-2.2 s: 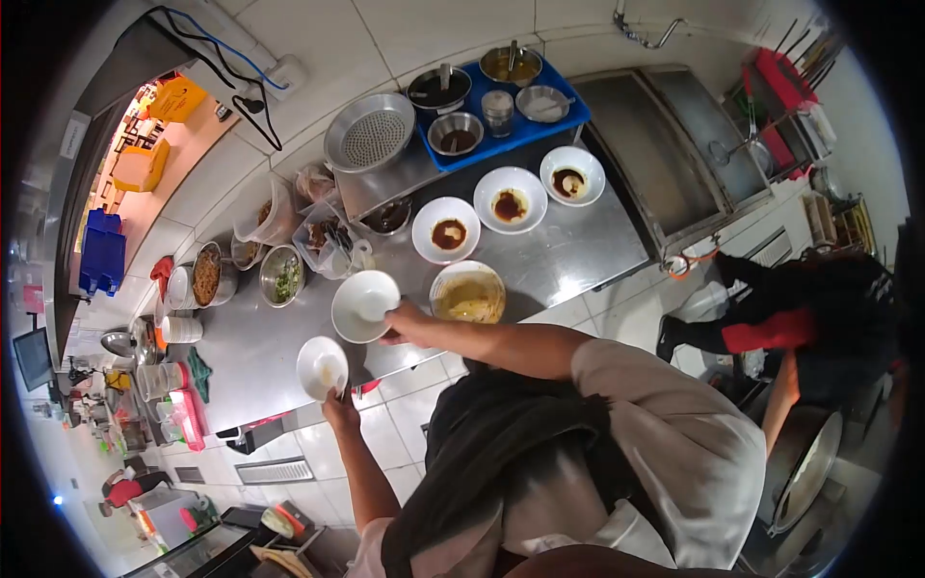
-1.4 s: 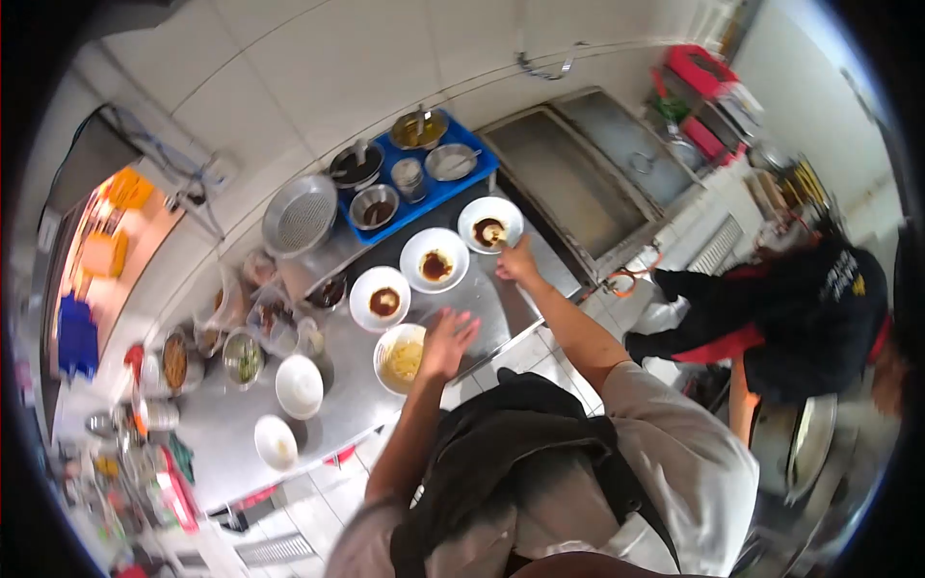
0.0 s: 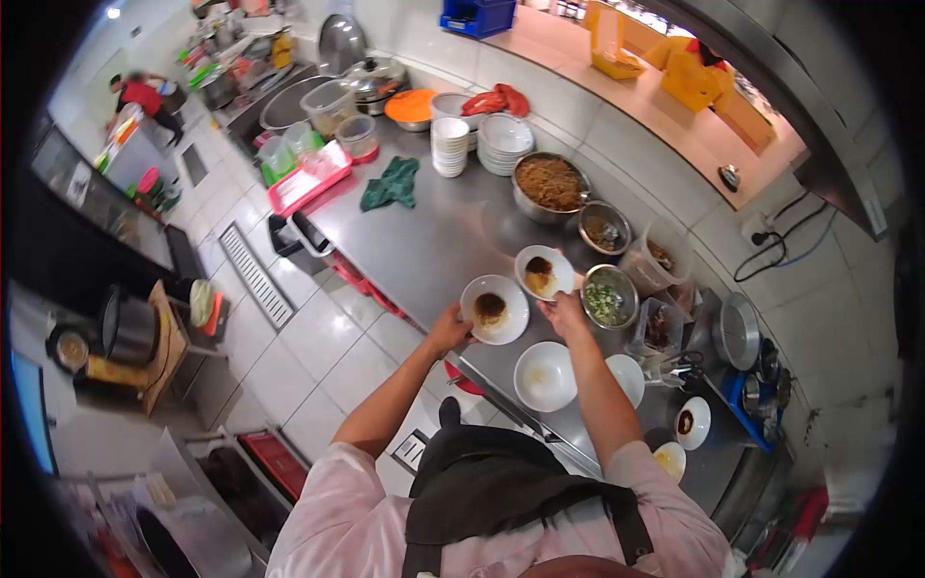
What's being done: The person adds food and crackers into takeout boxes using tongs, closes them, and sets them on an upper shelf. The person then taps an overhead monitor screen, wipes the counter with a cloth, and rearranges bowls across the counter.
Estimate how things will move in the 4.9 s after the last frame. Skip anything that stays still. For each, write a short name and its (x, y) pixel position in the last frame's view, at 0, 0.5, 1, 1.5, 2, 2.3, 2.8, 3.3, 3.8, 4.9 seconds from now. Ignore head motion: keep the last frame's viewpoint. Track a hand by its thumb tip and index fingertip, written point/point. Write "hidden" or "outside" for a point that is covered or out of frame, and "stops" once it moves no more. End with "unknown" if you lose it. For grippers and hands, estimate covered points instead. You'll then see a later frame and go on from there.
green cloth: (390, 184) (406, 175) (480, 270) (745, 482) (723, 422) (701, 495) (737, 447) (734, 484) (729, 467) (709, 483)
left hand: (471, 323)/(471, 307) (407, 192)/(407, 175) (489, 278)/(487, 266) (691, 520)/(698, 509) (634, 511)/(625, 504) (591, 494)/(587, 484) (510, 521)/(502, 517) (512, 518)/(504, 514) (515, 523)/(505, 521) (531, 520)/(522, 512)
right hand: (555, 294)/(555, 283) (559, 409)/(558, 398) (615, 402)/(608, 376) (742, 484)/(747, 469) (717, 406)/(727, 401) (690, 484)/(705, 479) (733, 432)/(740, 429) (728, 476)/(738, 470) (724, 454)/(734, 452) (694, 479)/(708, 467)

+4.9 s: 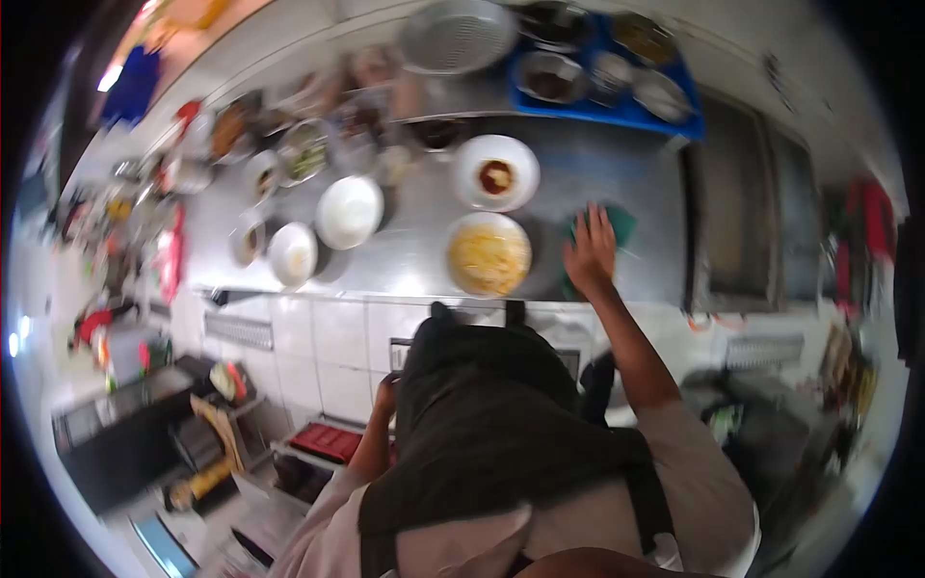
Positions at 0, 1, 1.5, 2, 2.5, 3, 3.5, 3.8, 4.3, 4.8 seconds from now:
white bowl of dark sauce: (247, 238) (247, 238) (247, 238) (232, 237) (220, 218) stops
green cloth: (600, 238) (326, 348) (257, 285) (281, 212) (247, 267) (189, 209) (188, 216) (188, 198) (215, 186) (193, 244)
left hand: (407, 383)/(404, 378) (326, 353)/(333, 343) (232, 285)/(240, 277) (227, 257)/(228, 247) (202, 245)/(209, 239) (208, 347)/(211, 345) (228, 364)/(233, 362) (231, 371)/(237, 371) (220, 357)/(225, 356) (211, 326)/(216, 323)
right hand: (575, 243)/(587, 215) (293, 338)/(300, 329) (229, 267)/(240, 273) (259, 214)/(267, 203) (231, 282)/(229, 265) (185, 229)/(182, 219) (182, 234)/(179, 227) (182, 214)/(180, 206) (201, 196)/(203, 184) (183, 272)/(184, 270)

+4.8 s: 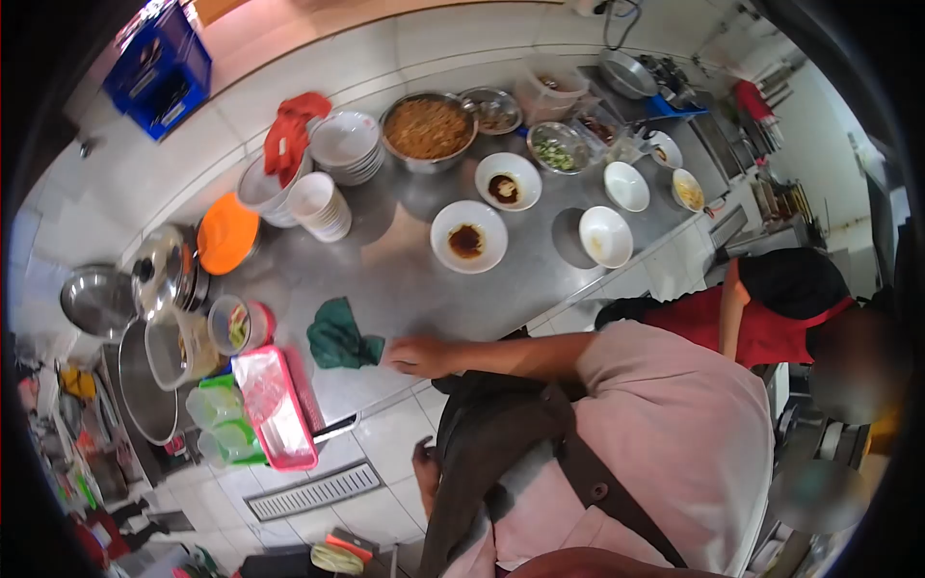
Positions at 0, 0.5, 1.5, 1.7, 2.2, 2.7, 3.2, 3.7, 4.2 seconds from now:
white bowl with a yellowish smear: (606, 237) (606, 237) (606, 237) (606, 237) (606, 237) (606, 237) (607, 238) (637, 227) (721, 184)
empty white bowl: (626, 186) (626, 186) (626, 186) (626, 186) (626, 186) (626, 186) (626, 187) (694, 192) (722, 172)
white bowl of dark sauce with a pale dollop: (507, 182) (509, 181) (720, 172) (728, 158) (707, 136) stops
white bowl of dark sauce: (468, 236) (474, 237) (683, 202) (714, 171) (691, 144) stops
left hand: (435, 445)/(434, 438) (478, 259)/(466, 251) (678, 218)/(667, 209) (712, 187)/(703, 177) (694, 157)/(684, 153) (726, 159)/(722, 158) (628, 253)/(616, 258) (654, 248)/(639, 240) (726, 201)/(720, 194)
right hand: (398, 365)/(394, 363) (528, 196)/(525, 188) (733, 186)/(723, 184) (735, 170)/(729, 167) (711, 146)/(707, 143) (722, 156)/(718, 157) (651, 188)/(639, 183) (711, 193)/(699, 185) (732, 181)/(727, 177)

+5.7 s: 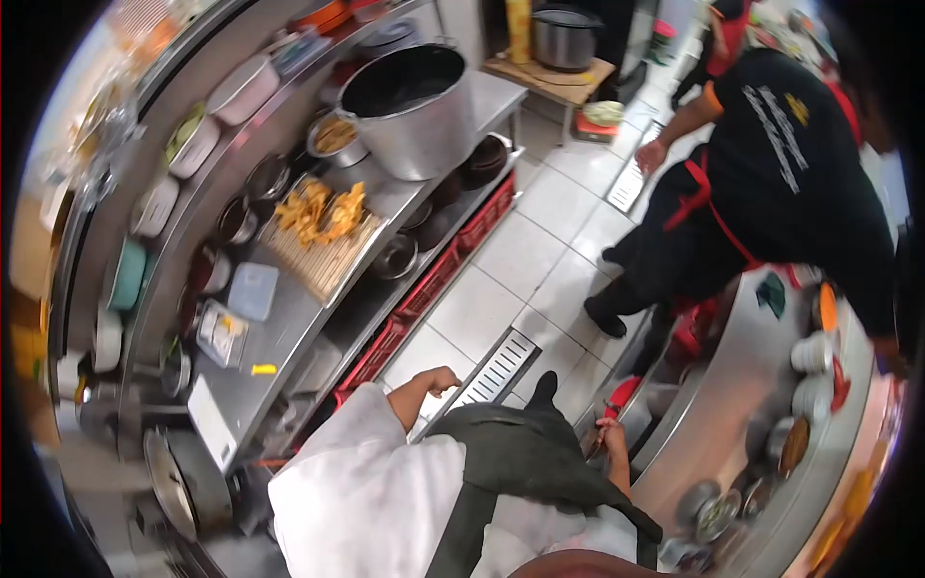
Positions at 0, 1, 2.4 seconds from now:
left hand: (458, 387)/(457, 387) (478, 266)/(481, 260) (728, 146)/(736, 166)
right hand: (603, 429)/(597, 421) (570, 245)/(562, 243) (649, 291)/(648, 298)

